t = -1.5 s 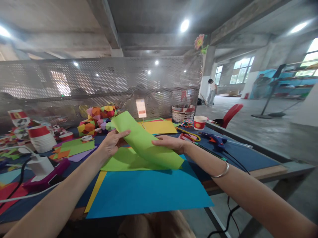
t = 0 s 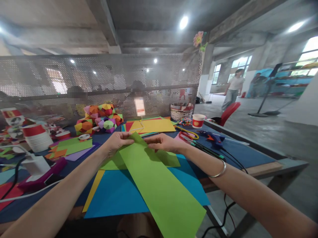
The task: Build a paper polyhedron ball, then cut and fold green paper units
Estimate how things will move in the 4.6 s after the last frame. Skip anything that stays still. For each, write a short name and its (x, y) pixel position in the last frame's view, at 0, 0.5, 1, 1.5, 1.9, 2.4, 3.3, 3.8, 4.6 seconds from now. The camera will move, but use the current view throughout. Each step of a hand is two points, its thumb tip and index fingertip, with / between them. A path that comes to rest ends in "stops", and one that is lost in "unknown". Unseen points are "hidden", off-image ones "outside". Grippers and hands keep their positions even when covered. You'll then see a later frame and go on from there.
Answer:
green paper strip: (159, 183) (162, 183) (162, 177) (158, 173) (159, 173) (160, 174) (163, 170) (166, 174) (168, 177)
red and yellow scissors: (187, 134) (187, 134) (187, 134) (187, 134) (187, 134) (180, 132) (160, 140) (157, 143) (157, 144)
left hand: (139, 142)/(138, 139) (140, 144)/(139, 141) (140, 143)/(139, 142) (139, 143)/(138, 142) (139, 144)/(138, 142) (137, 142)/(137, 142) (134, 133)/(133, 138) (137, 137)/(138, 138) (137, 137)/(139, 139)
right hand: (147, 148)/(138, 141) (147, 148)/(143, 147) (180, 131)/(181, 133) (207, 148)/(208, 143) (193, 137)/(194, 136) (176, 128)/(179, 124) (146, 149)/(152, 145) (144, 155)/(150, 147) (144, 153)/(150, 148)

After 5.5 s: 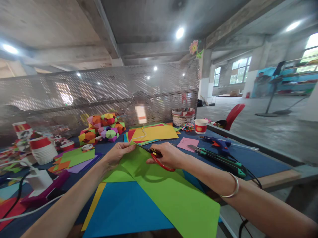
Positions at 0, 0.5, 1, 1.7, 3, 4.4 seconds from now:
green paper strip: (171, 190) (172, 190) (171, 192) (170, 198) stops
right hand: (145, 164)/(153, 159) (145, 163)/(152, 158) (144, 166)/(151, 157) (141, 166)/(148, 154) stops

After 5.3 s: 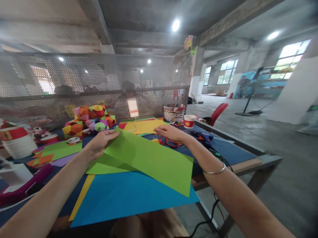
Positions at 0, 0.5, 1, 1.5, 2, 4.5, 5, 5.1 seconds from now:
green paper strip: (150, 159) (123, 131) (131, 164) (123, 167) (123, 166) (121, 169) (121, 166) (122, 165)
left hand: (122, 133)/(124, 135) (89, 124)/(90, 124) (86, 150)/(82, 156) (127, 193)/(132, 199) (135, 188)/(147, 179) (137, 188)/(151, 180) unknown
right hand: (157, 132)/(156, 134) (161, 139)/(150, 137) (156, 177)/(147, 174) (151, 185)/(140, 178) (161, 177)/(154, 179) (154, 171)/(167, 176) (155, 171)/(170, 174) (156, 169)/(170, 173)

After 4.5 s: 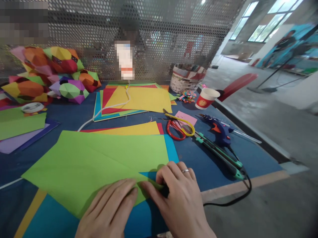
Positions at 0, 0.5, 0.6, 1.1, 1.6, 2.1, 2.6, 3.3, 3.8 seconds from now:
green paper strip: (92, 178) (88, 179) (89, 179) (91, 180) (85, 184) (87, 185) (83, 188) (85, 187) (92, 176)
right hand: (144, 178)/(160, 189) (144, 182)/(165, 187) (146, 183)/(165, 185) (164, 176)/(169, 180) (148, 187)/(151, 188) (176, 183)/(168, 177) (160, 216)/(133, 198) (152, 215)/(134, 200) (137, 227)/(130, 193)

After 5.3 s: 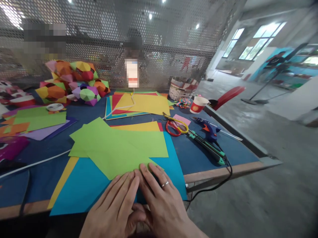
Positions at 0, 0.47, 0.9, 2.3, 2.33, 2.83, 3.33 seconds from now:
green paper strip: (110, 152) (113, 152) (113, 151) (123, 160) (123, 160) (126, 161) (127, 161)
left hand: (145, 210)/(139, 180) (142, 207)/(139, 181) (142, 206)/(139, 180) (119, 197)/(115, 181) (119, 197)/(115, 181) (117, 193)/(116, 181) (112, 189)/(118, 184)
right hand: (133, 203)/(136, 173) (162, 188)/(157, 169) (137, 201)/(135, 176) (165, 191)/(143, 178) (165, 188)/(144, 176) (160, 177)/(140, 174) (158, 177)/(142, 178)

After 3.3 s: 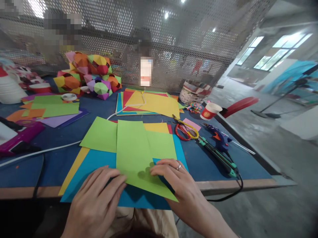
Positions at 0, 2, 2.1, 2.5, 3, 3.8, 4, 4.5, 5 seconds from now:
green paper strip: (137, 159) (132, 143) (133, 143) (132, 142) (132, 142) (133, 143) (132, 143) (132, 146) (132, 148)
right hand: (167, 179)/(151, 178) (150, 158)/(148, 153) (150, 156)/(150, 146) (151, 153)/(147, 143) (149, 155)/(147, 144) (165, 164)/(156, 146) (155, 170)/(143, 149) (154, 181)/(139, 161) (146, 183)/(139, 162)

